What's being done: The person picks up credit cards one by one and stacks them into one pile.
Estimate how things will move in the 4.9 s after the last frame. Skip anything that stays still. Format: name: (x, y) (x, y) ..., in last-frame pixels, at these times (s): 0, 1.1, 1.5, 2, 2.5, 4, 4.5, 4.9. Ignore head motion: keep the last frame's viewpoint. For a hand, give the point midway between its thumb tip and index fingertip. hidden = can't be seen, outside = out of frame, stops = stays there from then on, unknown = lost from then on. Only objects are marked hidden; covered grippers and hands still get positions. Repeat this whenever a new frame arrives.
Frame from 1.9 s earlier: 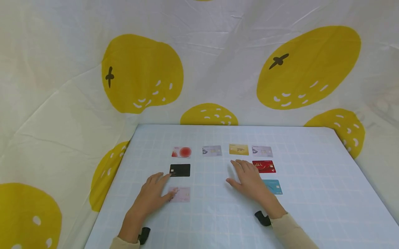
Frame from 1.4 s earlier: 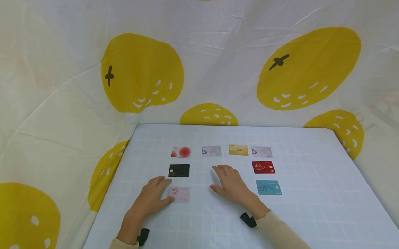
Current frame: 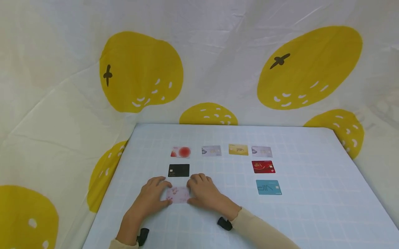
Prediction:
pale pink patterned card: (178, 195) (181, 193) (193, 184) (213, 176) (224, 173) stops
left hand: (170, 197) (172, 191) (184, 183) (204, 175) (215, 171) (206, 166) (196, 164) (180, 164)
right hand: (187, 196) (192, 189) (203, 181) (223, 173) (233, 169) (235, 167) (231, 165) (220, 162)

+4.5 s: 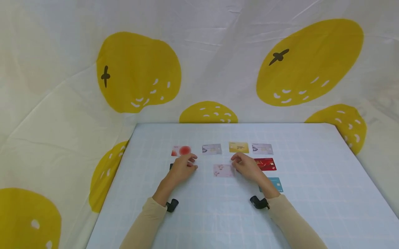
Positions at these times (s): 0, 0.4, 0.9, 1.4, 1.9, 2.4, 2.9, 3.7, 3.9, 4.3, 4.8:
left hand: (196, 164) (180, 164) (170, 166) stops
right hand: (232, 163) (220, 161) (211, 161) (198, 162) (188, 166) (187, 170) (187, 170) (187, 169) (187, 168) (186, 167) (188, 164)

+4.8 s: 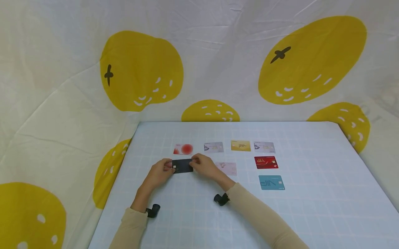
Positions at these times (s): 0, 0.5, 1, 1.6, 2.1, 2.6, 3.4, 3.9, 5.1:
black credit card: (183, 166) (189, 163) (202, 162) (217, 162) (225, 165) (226, 167) stops
left hand: (171, 166) (177, 164) (190, 163) (205, 162) (214, 164) (216, 166) (217, 166) (217, 166) (198, 157)
right hand: (190, 162) (197, 159) (211, 157) (226, 158) (235, 161) (236, 163) (235, 164) (235, 164) (220, 154)

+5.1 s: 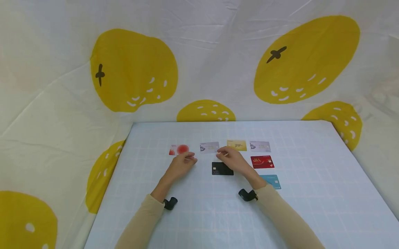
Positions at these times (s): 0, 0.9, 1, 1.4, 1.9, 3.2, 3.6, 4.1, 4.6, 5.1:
white card with red circle: (179, 149) (179, 149) (179, 150) (179, 150) (179, 150) (179, 149) (183, 150) (190, 151) (203, 155) (215, 159)
left hand: (194, 158) (170, 148) (170, 148) (169, 150) (169, 150) (169, 148) (172, 148) (179, 150) (192, 154) (204, 159)
right hand: (216, 155) (188, 147) (187, 148) (186, 149) (186, 150) (186, 149) (190, 148) (199, 148) (211, 153) (224, 158)

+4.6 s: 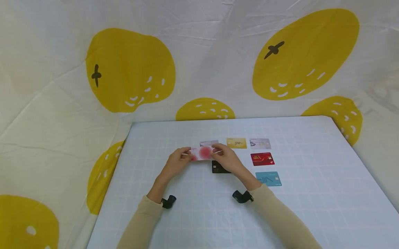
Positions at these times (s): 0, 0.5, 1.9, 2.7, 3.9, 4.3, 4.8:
white card with red circle: (202, 154) (214, 158) (223, 166) stops
left hand: (191, 153) (204, 157) (214, 167) (214, 166) (210, 164) (203, 155) (200, 146)
right hand: (210, 151) (224, 156) (232, 164) (232, 165) (231, 161) (227, 151) (218, 143)

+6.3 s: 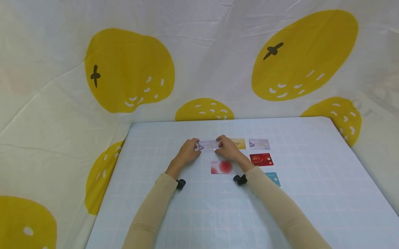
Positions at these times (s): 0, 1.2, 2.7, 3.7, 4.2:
lavender card with diamond emblem: (208, 145) (209, 147) (220, 160) (222, 166) (222, 167)
left hand: (199, 146) (201, 148) (210, 162) (212, 168) (213, 169)
right hand: (216, 146) (218, 145) (230, 159) (231, 165) (231, 165)

